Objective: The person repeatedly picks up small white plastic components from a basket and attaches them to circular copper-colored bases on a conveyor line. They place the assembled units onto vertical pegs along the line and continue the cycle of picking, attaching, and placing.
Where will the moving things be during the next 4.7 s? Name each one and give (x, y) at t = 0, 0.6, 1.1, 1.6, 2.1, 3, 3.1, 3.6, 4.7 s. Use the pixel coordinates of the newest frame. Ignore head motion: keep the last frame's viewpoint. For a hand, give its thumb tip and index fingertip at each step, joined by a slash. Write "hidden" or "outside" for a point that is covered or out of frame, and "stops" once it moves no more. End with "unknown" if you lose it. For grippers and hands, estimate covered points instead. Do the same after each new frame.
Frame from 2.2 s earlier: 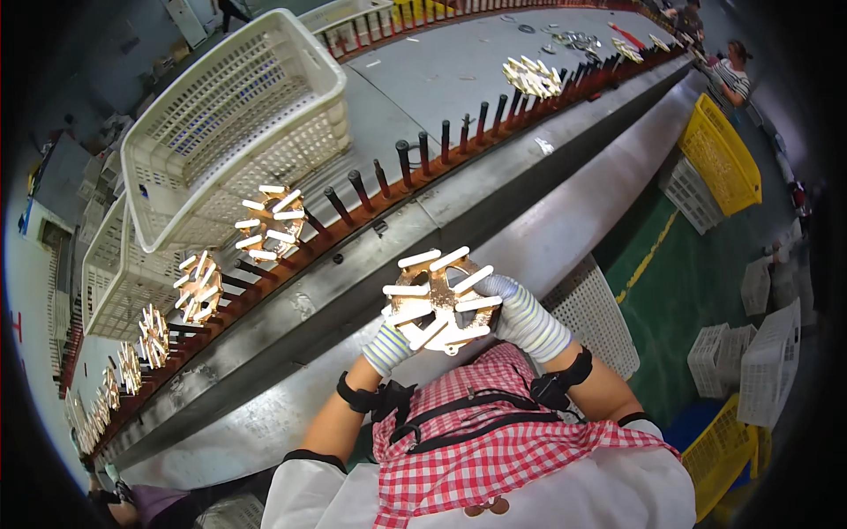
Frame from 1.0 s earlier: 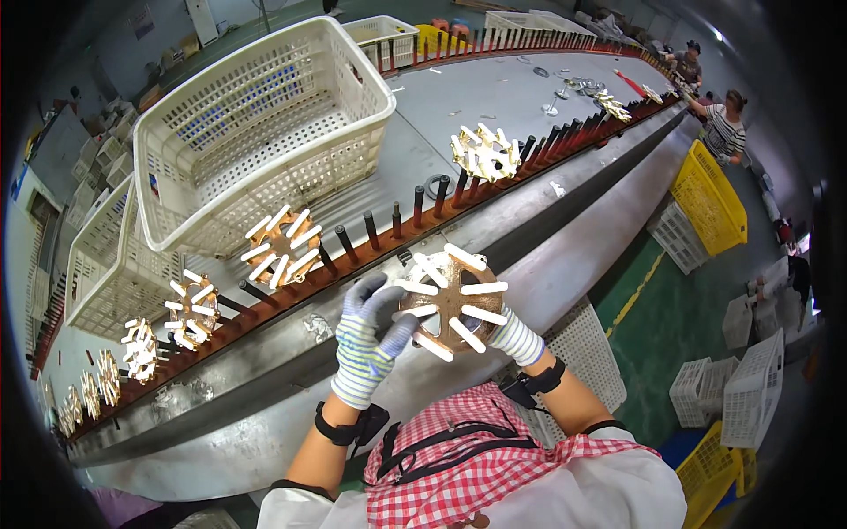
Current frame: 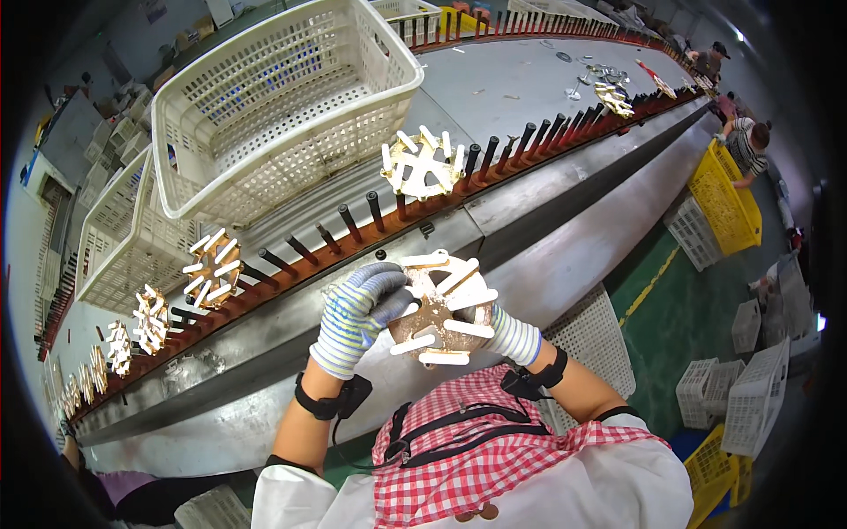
copper disc with white sticks: (442, 309) (376, 273) hidden hidden hidden hidden hidden hidden hidden
copper disc with white sticks: hidden hidden hidden hidden hidden hidden hidden (763, 269) (662, 329)
left hand: (407, 299)/(403, 280) (366, 259)/(342, 239) (337, 199)/(323, 189) (383, 178)/(366, 171) (441, 233)/(418, 230) (744, 285)/(741, 280) (735, 291)/(731, 285) (746, 272)/(742, 275) (555, 328)/(536, 322)
right hand: (440, 331)/(428, 288) (400, 295)/(392, 250) (548, 288)/(548, 269) (597, 325)/(598, 314) (685, 334)/(683, 341) (744, 325)/(742, 327) (736, 324)/(734, 324) (733, 317)/(733, 318) (642, 265)/(638, 249)

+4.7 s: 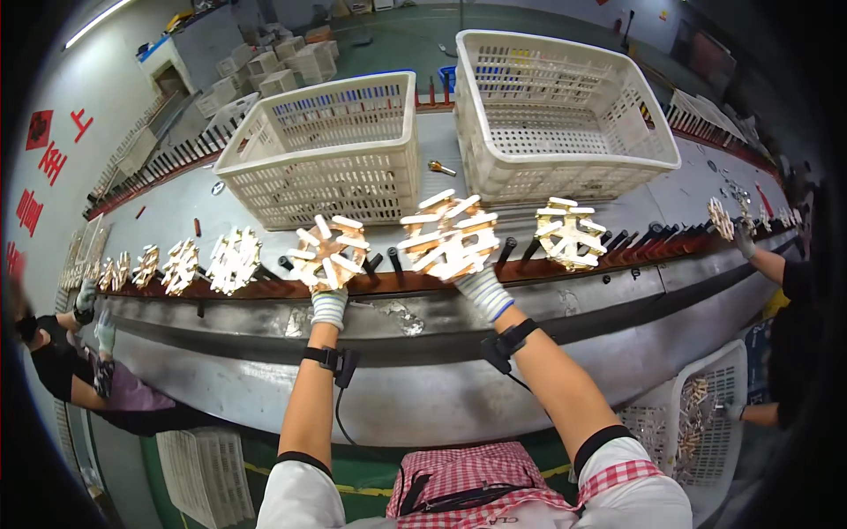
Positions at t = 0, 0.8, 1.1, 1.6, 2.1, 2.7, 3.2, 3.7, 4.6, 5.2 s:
copper disc with white sticks: (328, 253) (364, 245) (364, 245) hidden hidden hidden hidden hidden hidden hidden
copper disc with white sticks: (449, 234) (399, 228) (358, 230) (356, 266) hidden hidden hidden hidden hidden hidden
copper disc with white sticks: hidden hidden hidden hidden hidden (729, 368) (704, 289) (533, 240) (732, 226) (732, 226)
copper disc with white sticks: hidden hidden hidden hidden hidden hidden (695, 308) (575, 234) (701, 219) (701, 219)
left hand: (341, 279)/(330, 263) (364, 289)/(359, 274) (362, 263)/(358, 253) (416, 309)/(405, 297) (735, 371)/(735, 366) (746, 356)/(744, 349) (601, 308)/(597, 295) (467, 267)/(453, 252) (403, 302)/(394, 294) (728, 326)/(724, 325)
right hand: (437, 259)/(438, 239) (359, 269)/(357, 263) (386, 288)/(388, 263) (641, 374)/(644, 361) (732, 397)/(732, 397) (730, 399)/(734, 397) (700, 321)/(693, 309) (560, 261)/(558, 248) (551, 310)/(541, 294) (759, 385)/(757, 389)

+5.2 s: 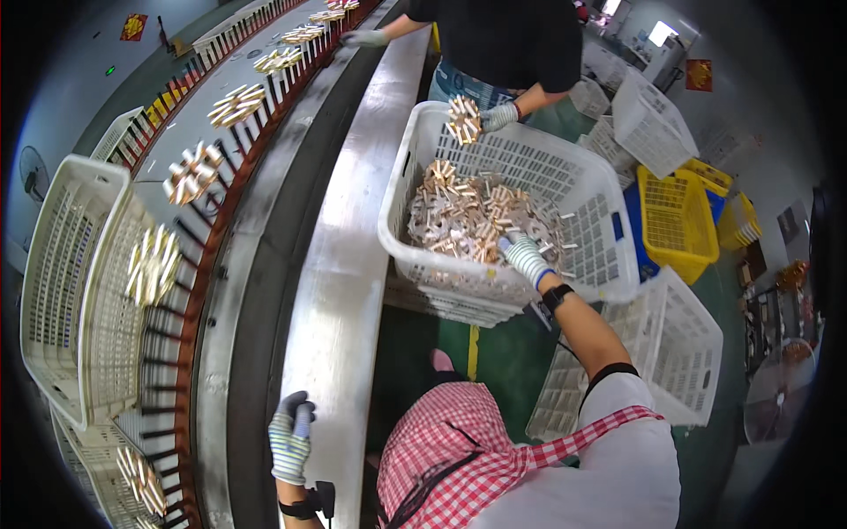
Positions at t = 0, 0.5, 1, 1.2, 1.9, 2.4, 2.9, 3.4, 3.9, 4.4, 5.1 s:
copper disc with white sticks: hidden (486, 196) (266, 363) (189, 408) (149, 453) hidden hidden hidden hidden hidden hidden
copper disc with white sticks: hidden hidden hidden hidden hidden hidden (478, 150) (478, 55) (455, 44) (400, 106) (339, 197)
left hand: (306, 408)/(306, 398) (421, 300)/(413, 291) (293, 373)/(252, 360) (218, 409)/(195, 410) (163, 442)/(156, 448) (296, 285)/(283, 283) (466, 120)/(459, 119) (451, 78)/(443, 78) (432, 54)/(429, 65) (412, 122)/(404, 121) (346, 166)/(346, 174)
right hand: (500, 245)/(504, 243) (502, 193)/(502, 193) (273, 329)/(254, 331) (204, 366)/(200, 358) (386, 235)/(379, 241) (529, 132)/(523, 141) (485, 159)/(483, 163) (500, 63)/(487, 74) (474, 53)/(462, 64) (456, 102)/(455, 106) (482, 102)/(479, 106)

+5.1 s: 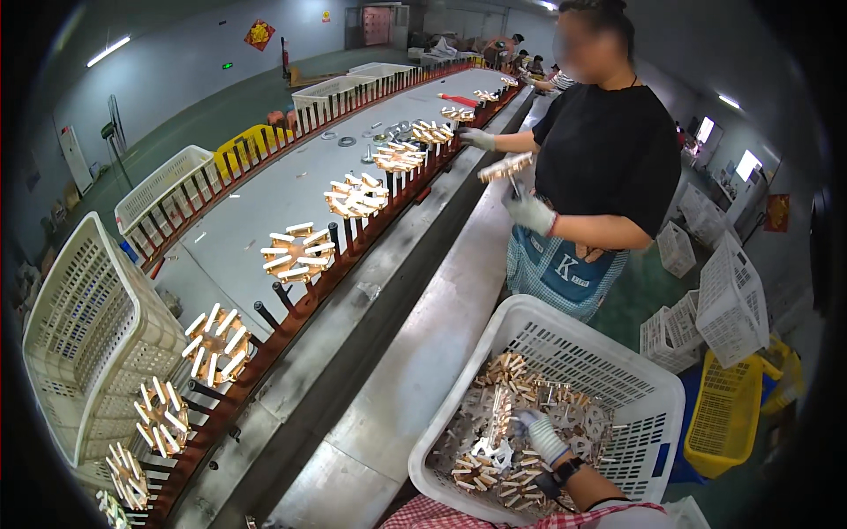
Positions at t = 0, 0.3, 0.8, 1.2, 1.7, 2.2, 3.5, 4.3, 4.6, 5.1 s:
copper disc with white sticks: (280, 522) outside (260, 512) stops
copper disc with white sticks: (500, 414) (357, 480) (281, 498) (227, 525) stops
copper disc with white sticks: hidden hidden hidden hidden hidden hidden (232, 511) (287, 508) (284, 500) (301, 479)
copper disc with white sticks: hidden hidden hidden hidden hidden hidden (279, 482) (299, 471) (318, 443) (318, 443)
left hand: (291, 493)/(293, 492) (278, 523)/(279, 522) (316, 514)/(315, 508) (388, 473)/(392, 478) (465, 425)/(457, 423) (497, 418)/(491, 413) outside (247, 506)/(245, 501) (246, 505)/(245, 501) outside
right hand: (516, 417)/(510, 416) (375, 477)/(365, 479) (301, 479)/(297, 476) (478, 382)/(479, 380) (544, 404)/(538, 404) (547, 437)/(544, 430) outside/(224, 526) (291, 521)/(294, 519) (291, 521)/(289, 496) outside/(292, 526)

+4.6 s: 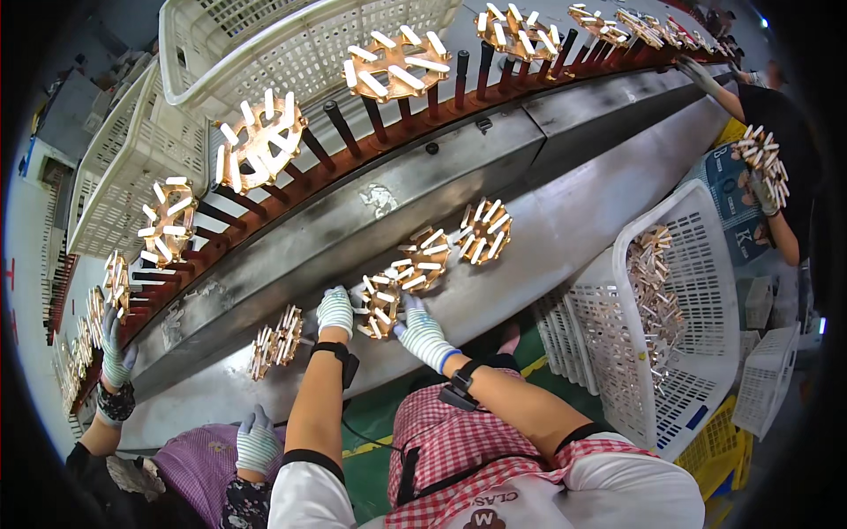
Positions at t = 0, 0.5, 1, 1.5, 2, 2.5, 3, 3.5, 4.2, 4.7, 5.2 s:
copper disc with white sticks: (379, 304) (408, 283) stops
small copper tube: hidden (436, 317) (572, 278) (621, 249) (630, 222) (635, 206) hidden hidden hidden hidden hidden
copper disc with white sticks: hidden hidden hidden hidden hidden hidden hidden hidden hidden (706, 254) (688, 182)
left hand: (342, 299)/(342, 295) (432, 327)/(428, 323) (527, 274)/(525, 258) (600, 248)/(592, 243) (615, 210)/(611, 218) (631, 194)/(621, 202) (493, 140)/(474, 137) (690, 209)/(685, 212) (632, 283)/(623, 282) (704, 250)/(695, 245) (686, 175)/(679, 176)
right hand: (396, 323)/(407, 292) (475, 310)/(447, 311) (599, 260)/(580, 259) (652, 222)/(623, 225) (648, 204)/(629, 205) (650, 206)/(635, 196) (664, 262)/(653, 260) (690, 291)/(686, 295) (654, 280)/(655, 281) (697, 288)/(692, 286) (660, 206)/(659, 196)

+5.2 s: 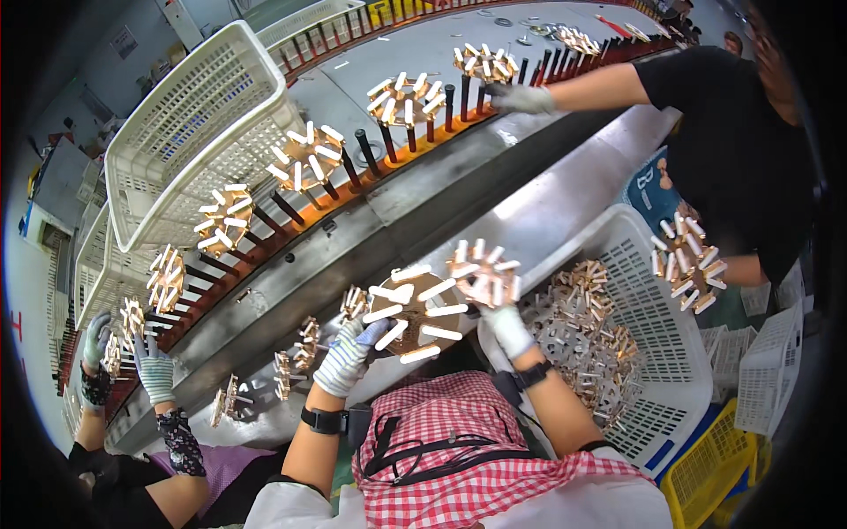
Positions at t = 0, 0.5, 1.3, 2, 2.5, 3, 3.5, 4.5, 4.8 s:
copper disc with white sticks: (416, 313) (331, 287) (458, 256) (529, 213) (534, 183) (394, 135) (345, 155) (613, 151) (613, 151)
copper disc with white sticks: (483, 272) (441, 259) (462, 241) stops
copper disc with white sticks: hidden hidden hidden hidden hidden hidden hidden (580, 366) (614, 334)
left hand: (384, 321)/(392, 313) (341, 314)/(354, 312) (425, 301)/(428, 286) (460, 265)/(466, 255) (476, 251)/(481, 232) (397, 172)/(385, 169) (342, 175)/(328, 176) (568, 336)/(568, 331) (602, 332)/(592, 317)
right hand: (471, 294)/(471, 275) (442, 275)/(446, 269) (493, 283)/(484, 274) (530, 261)/(515, 257) (520, 235)/(503, 236) (544, 239)/(523, 237) (582, 312)/(567, 315) (590, 365)/(587, 361) (629, 339)/(617, 336)

